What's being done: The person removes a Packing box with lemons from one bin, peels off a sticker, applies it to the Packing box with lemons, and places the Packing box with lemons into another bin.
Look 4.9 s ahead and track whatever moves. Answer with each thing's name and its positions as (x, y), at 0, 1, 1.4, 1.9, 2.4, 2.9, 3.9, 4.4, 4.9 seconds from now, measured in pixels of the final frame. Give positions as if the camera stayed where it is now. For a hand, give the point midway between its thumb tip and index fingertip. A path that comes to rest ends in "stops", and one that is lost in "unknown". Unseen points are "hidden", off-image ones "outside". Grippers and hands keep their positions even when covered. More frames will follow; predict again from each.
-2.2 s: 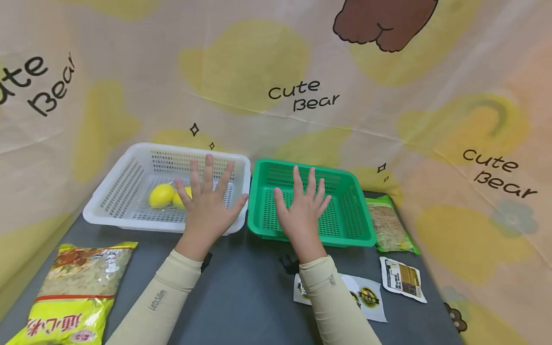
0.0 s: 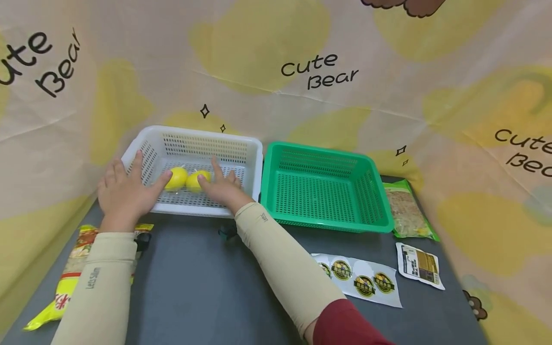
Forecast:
clear plastic box with two lemons: (187, 180) (192, 175) (197, 166) (206, 157) (206, 150) (240, 167) (271, 245) (265, 256) (260, 256)
right hand: (203, 165) (211, 162) (217, 158) (224, 151) (233, 147) (269, 165) (301, 246) (292, 257) (286, 255)

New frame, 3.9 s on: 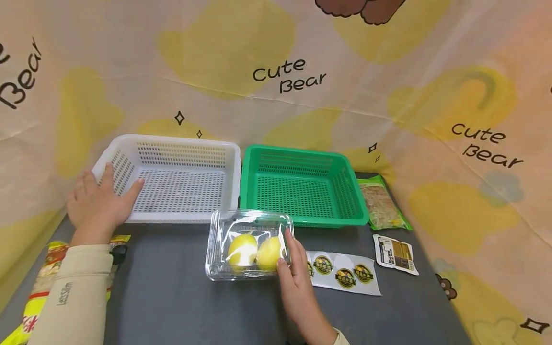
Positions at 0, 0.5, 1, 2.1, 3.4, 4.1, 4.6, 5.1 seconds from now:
clear plastic box with two lemons: (249, 245) (245, 257) (241, 257) stops
right hand: (279, 244) (272, 256) (266, 254) (263, 251) (308, 261) (305, 264) stops

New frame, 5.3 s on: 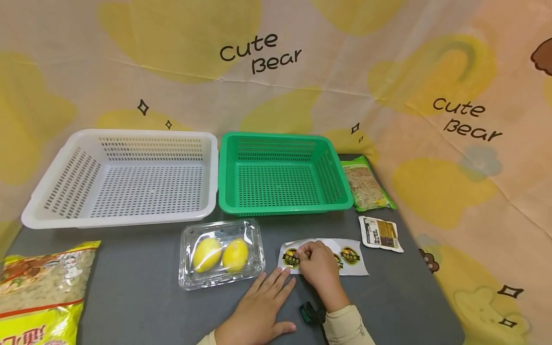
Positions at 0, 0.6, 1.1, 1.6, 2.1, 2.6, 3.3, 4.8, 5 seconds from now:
round black and gold sticker: (292, 258) (293, 258) (295, 257) (310, 247) (302, 243) (253, 253) (228, 244) stops
left hand: (294, 305) (293, 306) (293, 306) (294, 304) (293, 306) (239, 246) (207, 239) (209, 245) (206, 245)
right hand: (295, 256) (297, 255) (299, 254) (311, 245) (305, 241) (258, 245) (236, 239) (227, 239) (224, 249)

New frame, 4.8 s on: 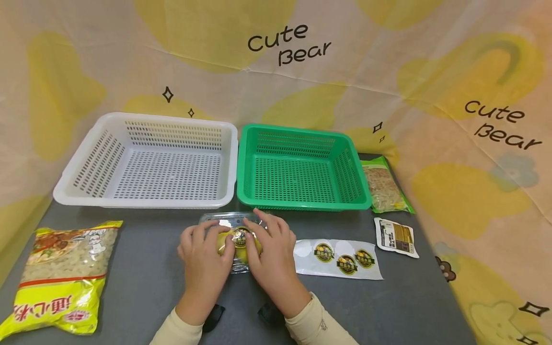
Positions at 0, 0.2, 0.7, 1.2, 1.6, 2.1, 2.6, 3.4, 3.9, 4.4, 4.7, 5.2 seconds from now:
right hand: (242, 230) (238, 240) (238, 240) (244, 238) (240, 239) (245, 237) (242, 231) (242, 230) (238, 253) (236, 263) (238, 262) (258, 258)

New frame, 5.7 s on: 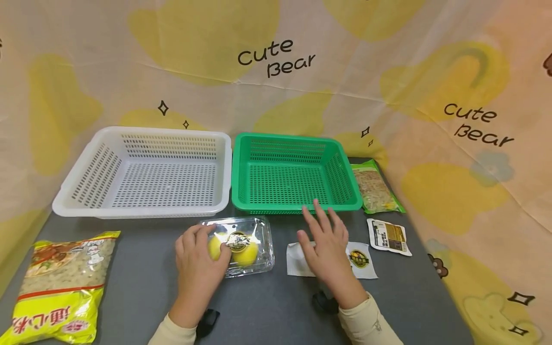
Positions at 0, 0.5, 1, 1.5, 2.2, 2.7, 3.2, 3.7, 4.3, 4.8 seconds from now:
clear plastic box with two lemons: (235, 246) (235, 247) (235, 246) (236, 247) (241, 250) (249, 252) (271, 195) (283, 166) (285, 182) (286, 183)
round black and gold sticker: (238, 241) (238, 241) (238, 241) (238, 241) (243, 246) (252, 248) (274, 190) (285, 160) (285, 177) (285, 178)
left hand: (214, 239) (214, 238) (215, 238) (219, 234) (225, 238) (233, 241) (253, 179) (270, 151) (274, 171) (275, 170)
right hand: (298, 220) (337, 174) stops

